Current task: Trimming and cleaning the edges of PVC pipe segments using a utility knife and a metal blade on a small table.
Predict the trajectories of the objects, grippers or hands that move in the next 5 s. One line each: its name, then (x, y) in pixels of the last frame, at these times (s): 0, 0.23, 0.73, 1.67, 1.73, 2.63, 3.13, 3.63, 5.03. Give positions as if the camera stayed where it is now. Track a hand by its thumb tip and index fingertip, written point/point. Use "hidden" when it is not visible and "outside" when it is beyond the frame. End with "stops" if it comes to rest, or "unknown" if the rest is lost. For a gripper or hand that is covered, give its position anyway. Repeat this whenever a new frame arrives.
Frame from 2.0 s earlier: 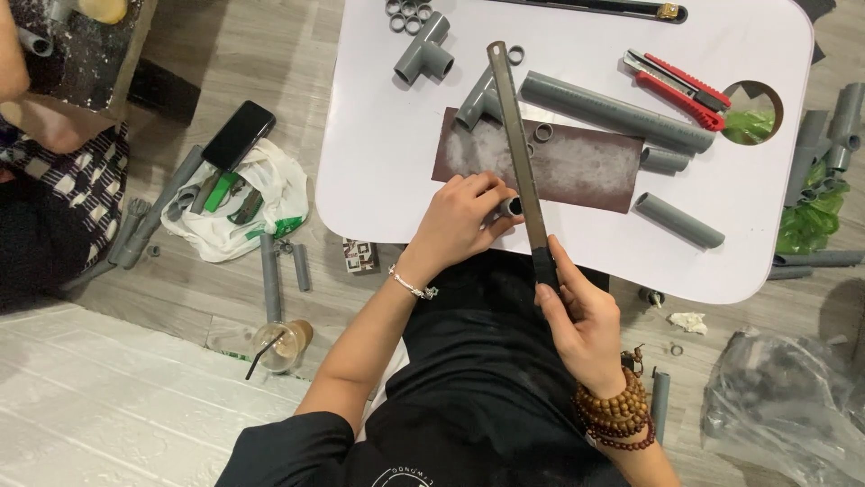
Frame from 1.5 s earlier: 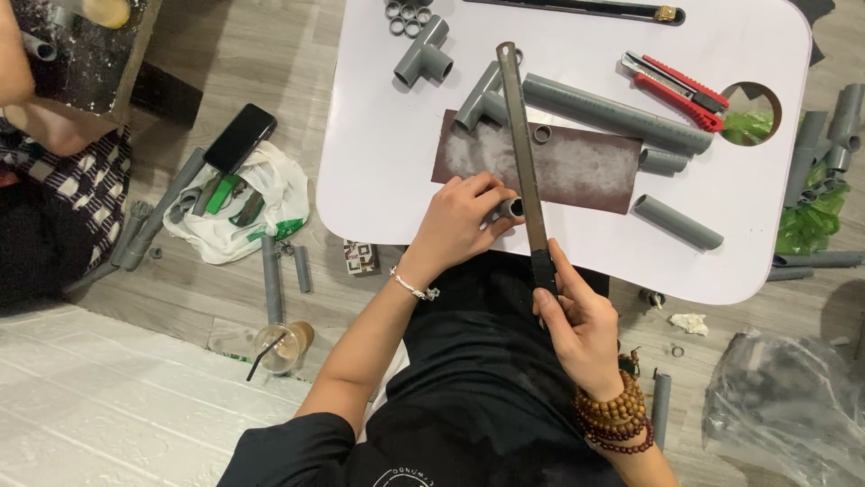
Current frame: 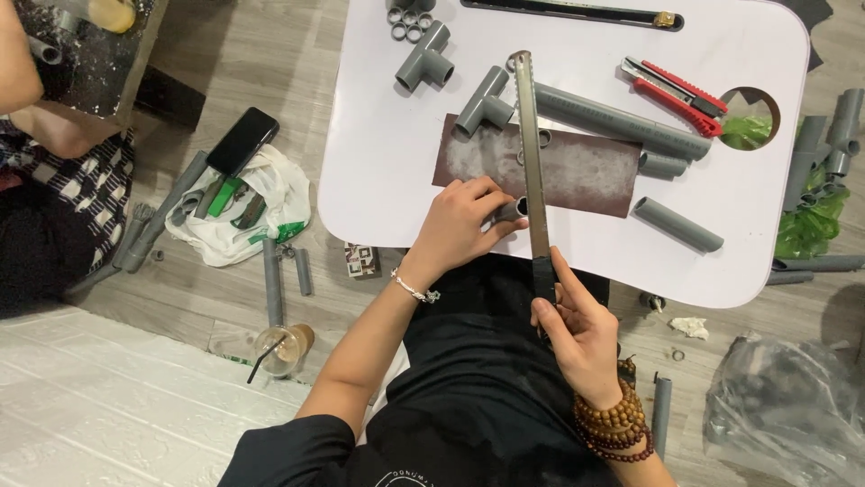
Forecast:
long metal saw blade with black handle: (534, 189) (534, 190) (536, 193) (527, 202) (527, 202) (645, 143) (522, 198) (515, 202) (528, 212)
short gray PVC pipe segment: (511, 210) (510, 210) (510, 205) (502, 206) (502, 205) (502, 190) (510, 197) (505, 203) (505, 212)
left hand: (524, 227)/(510, 207) (523, 226)/(508, 209) (522, 221)/(506, 207) (514, 219)/(512, 193) (516, 220)/(512, 193) (524, 210)/(511, 190) (517, 211)/(523, 187) (512, 214)/(531, 185) (522, 225)/(524, 200)
right hand: (540, 301)/(555, 251) (541, 300)/(561, 247) (539, 306)/(569, 241) (528, 316)/(533, 265) (532, 315)/(535, 263) (598, 302)/(639, 257) (594, 281)/(592, 247) (593, 281)/(587, 250) (603, 274)/(611, 250)

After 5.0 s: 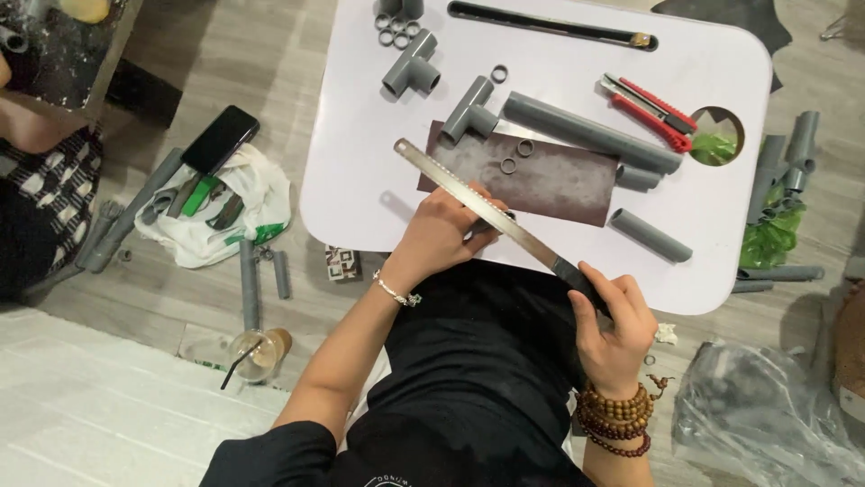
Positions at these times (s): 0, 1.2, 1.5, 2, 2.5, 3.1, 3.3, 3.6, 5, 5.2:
long metal saw blade with black handle: (503, 225) (497, 223) (485, 213) (503, 219) (500, 211) (504, 208) (507, 206) (510, 205) (514, 200) (516, 201)
short gray PVC pipe segment: (480, 225) (485, 229) (492, 229) (488, 224) (484, 219) (486, 213) (485, 213) (491, 212) (496, 206) (496, 204)
left hand: (496, 238)/(499, 214) (506, 247)/(482, 232) (505, 248)/(477, 235) (508, 239)/(482, 226) (499, 231)/(491, 218) (498, 226)/(488, 217) (503, 225)/(486, 218) (506, 225)/(495, 213) stops
right hand: (573, 284)/(579, 261) (547, 293)/(554, 266) (538, 284)/(544, 258) (553, 294)/(561, 266) (546, 292)/(561, 257) (540, 286)/(562, 246) (539, 285)/(561, 244) (535, 285)/(555, 241) (537, 275)/(557, 230) (540, 274)/(561, 230)

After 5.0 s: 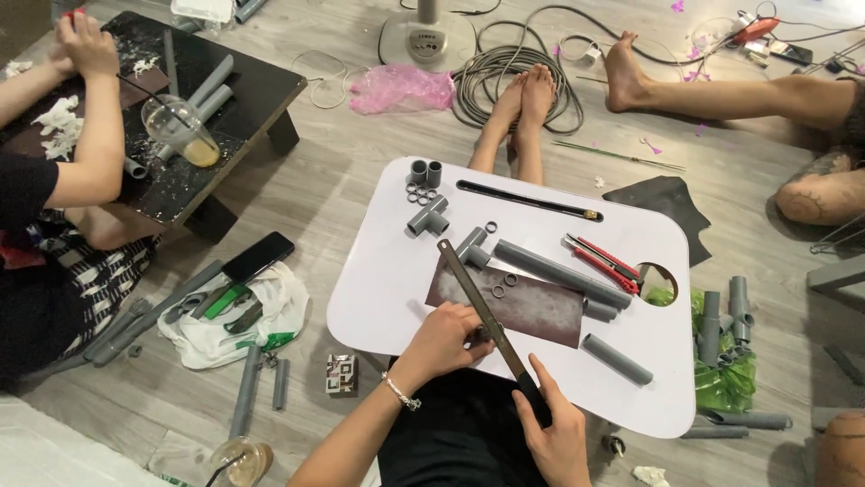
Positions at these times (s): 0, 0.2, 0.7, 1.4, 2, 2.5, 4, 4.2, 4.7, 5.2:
long metal saw blade with black handle: (496, 331) (498, 333) (501, 329) (524, 266) (522, 272) (522, 272) (523, 277) (524, 277) (524, 284) (526, 291)
right hand: (517, 401)/(532, 359) (519, 401)/(535, 360) (524, 396)/(535, 363) (573, 304)/(598, 294) (546, 313)/(562, 294) (551, 318)/(566, 306) (551, 319)/(560, 313) (551, 318)/(560, 310) (554, 330)/(560, 315) (561, 326)/(569, 315)

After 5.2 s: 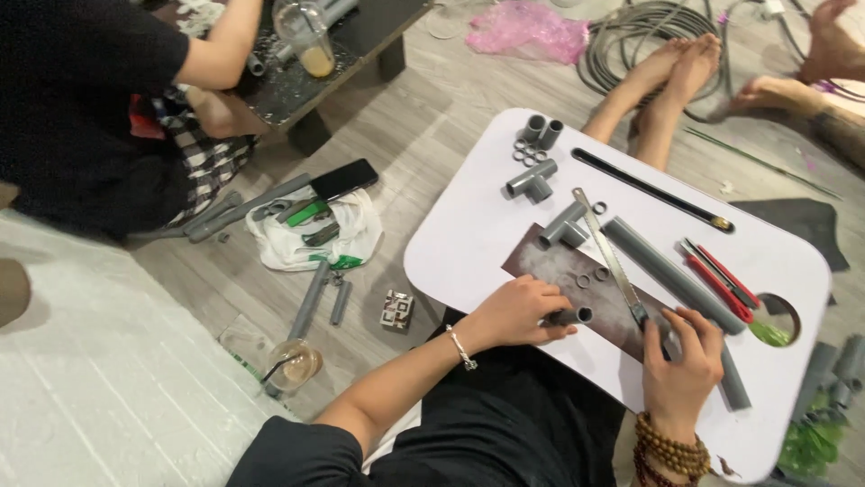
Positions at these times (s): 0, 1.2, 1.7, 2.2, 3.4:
right hand: (650, 325)/(663, 315) (594, 364)/(616, 390) (584, 358)/(614, 383) (586, 351)/(617, 388) (594, 353)/(616, 383)

